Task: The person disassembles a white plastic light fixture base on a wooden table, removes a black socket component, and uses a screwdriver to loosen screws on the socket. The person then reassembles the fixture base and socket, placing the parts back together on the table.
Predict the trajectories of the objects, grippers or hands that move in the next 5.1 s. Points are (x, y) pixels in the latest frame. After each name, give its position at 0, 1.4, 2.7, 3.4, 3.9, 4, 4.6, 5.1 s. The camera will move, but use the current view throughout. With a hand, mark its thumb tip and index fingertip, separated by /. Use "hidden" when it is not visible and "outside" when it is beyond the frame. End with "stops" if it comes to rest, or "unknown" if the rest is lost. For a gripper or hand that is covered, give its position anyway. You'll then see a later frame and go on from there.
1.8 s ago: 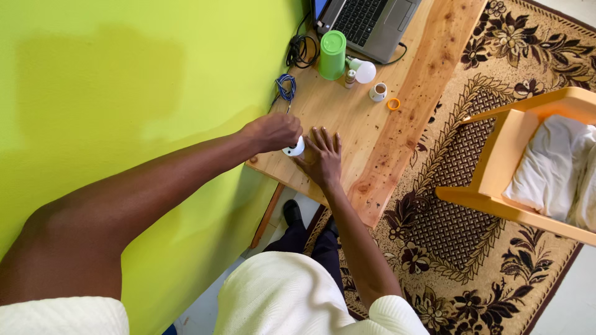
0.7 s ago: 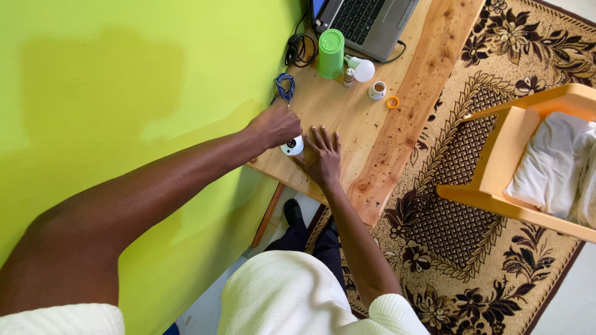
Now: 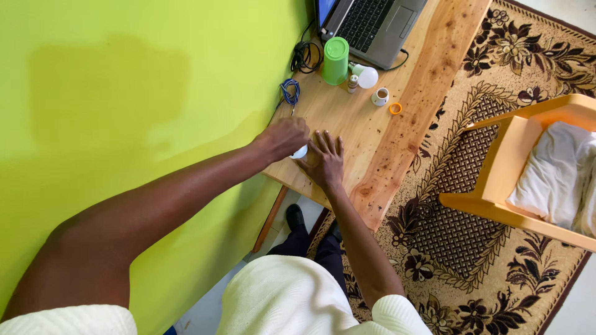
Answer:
clear-handled tester screwdriver: hidden hidden hidden (269, 162) (278, 166) (280, 163) (284, 161) hidden
left hand: (295, 132)/(295, 129) (289, 126)/(290, 122) (289, 147)/(286, 118) (262, 166)/(261, 170) (271, 172)/(270, 163) (271, 171)/(271, 162) (273, 162)/(280, 154) (280, 165)/(275, 166)
right hand: (295, 162)/(308, 140) (298, 161)/(310, 140) (299, 162)/(310, 140) (299, 165)/(307, 143) (289, 164)/(281, 159) (290, 163)/(284, 157) stops

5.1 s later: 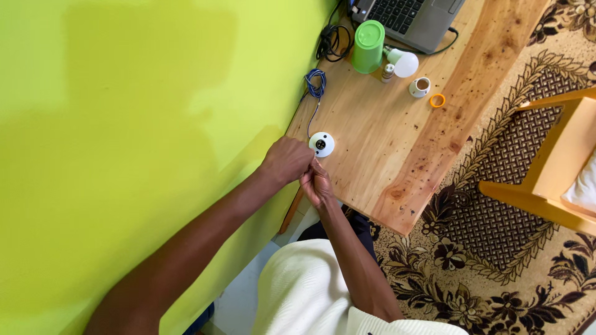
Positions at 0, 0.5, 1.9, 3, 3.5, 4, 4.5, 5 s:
left hand: (303, 162)/(297, 163) (308, 167)/(305, 164) (310, 175)/(308, 172) (296, 176)/(297, 170) (297, 173)/(289, 173) (301, 177)/(300, 174) (309, 177)/(305, 174) (295, 177)/(292, 166)
right hand: (314, 157)/(309, 149) (309, 163)/(302, 156) (311, 160)/(302, 158) (303, 171)/(303, 168) (302, 167)/(309, 161) (300, 174)/(311, 165) (305, 170)/(312, 160) (309, 168)/(309, 160)

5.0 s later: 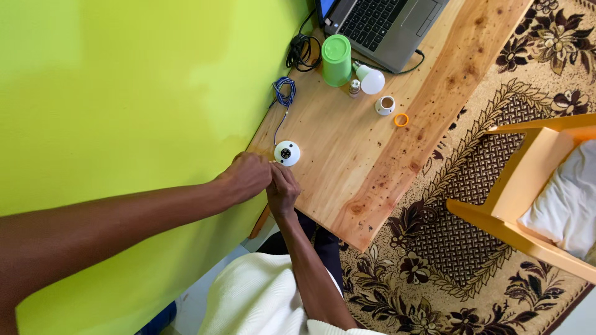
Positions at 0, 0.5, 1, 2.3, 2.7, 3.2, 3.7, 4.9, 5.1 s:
left hand: (256, 179)/(254, 168) (270, 168)/(262, 171) (267, 182)/(264, 177) (272, 175)/(270, 175) (273, 172)/(273, 174) (288, 163)/(283, 163) (269, 173)/(270, 169) (273, 170)/(271, 172) (266, 172)/(264, 174)
right hand: (270, 171)/(271, 163) (273, 169)/(271, 160) (270, 173)/(270, 165) (284, 171)/(287, 168) (278, 172)/(275, 163) (292, 159)/(294, 157) (274, 172)/(269, 164) (273, 175)/(275, 170) (275, 174)/(270, 165)

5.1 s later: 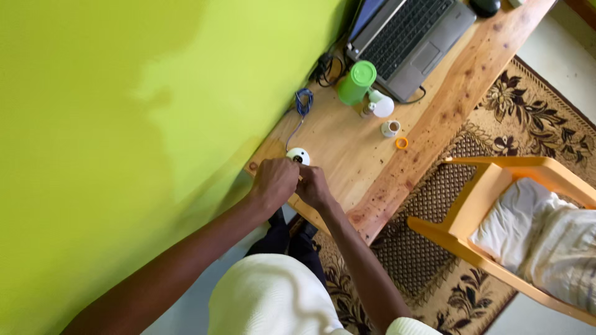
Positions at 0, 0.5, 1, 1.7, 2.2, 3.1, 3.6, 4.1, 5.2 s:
left hand: (288, 174)/(285, 177) (284, 173)/(281, 170) (283, 174)/(282, 182) (295, 169)/(289, 162) (297, 167)/(288, 156) (280, 165)/(276, 169) (294, 171)/(287, 168) (303, 166)/(291, 169) (293, 170)/(284, 171)
right hand: (291, 178)/(288, 169) (294, 176)/(287, 160) (289, 177)/(283, 161) (288, 175)/(295, 164) (293, 173)/(291, 161) (296, 181)/(295, 179) (287, 168)/(279, 160) (290, 164)/(285, 157) (297, 160)/(292, 155)

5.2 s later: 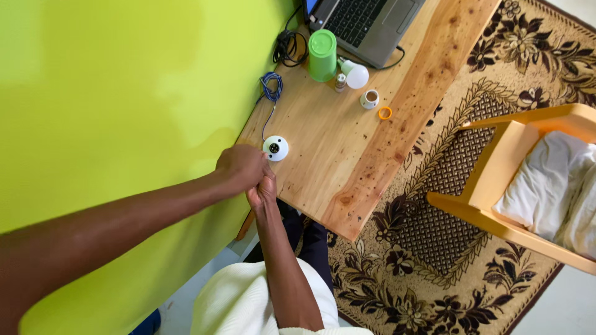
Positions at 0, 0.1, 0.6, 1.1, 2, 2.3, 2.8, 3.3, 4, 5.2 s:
left hand: (259, 168)/(252, 170) (263, 161)/(253, 166) (261, 160)/(250, 169) (259, 159)/(259, 158) (268, 148)/(263, 149) (275, 158)/(273, 141) (280, 157)/(272, 127) (287, 147)/(267, 142) (272, 143)/(259, 143) (235, 161)/(235, 163)
right hand: (268, 157)/(261, 153) (267, 156)/(260, 152) (271, 158)/(261, 154) (274, 159)/(264, 153) (289, 155)/(286, 153) (278, 160)/(276, 152) (271, 153)/(274, 146) (272, 149)/(275, 141) (272, 154)/(272, 146) (292, 152)/(299, 150)

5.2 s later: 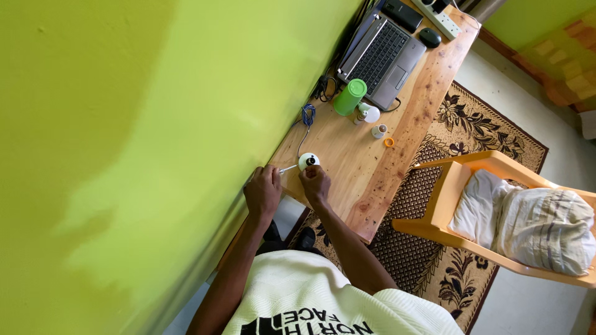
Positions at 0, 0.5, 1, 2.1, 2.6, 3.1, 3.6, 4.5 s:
clear-handled tester screwdriver: (285, 169) (285, 168) (284, 167) (303, 175) (297, 176) (290, 177) (291, 180) (298, 181)
left hand: (276, 168)/(273, 172) (277, 169)/(277, 168) (272, 173)/(275, 174) (304, 183)/(296, 173) (301, 190)/(294, 175) (306, 188)/(288, 170) (305, 187)/(292, 179) (304, 183)/(297, 178)
right hand: (303, 171)/(307, 169) (316, 173)/(320, 173) (316, 164)/(316, 159) (306, 172)/(304, 172) (305, 175)/(306, 172) (308, 168)/(309, 168) (302, 170)/(310, 174) (323, 152)/(325, 160)

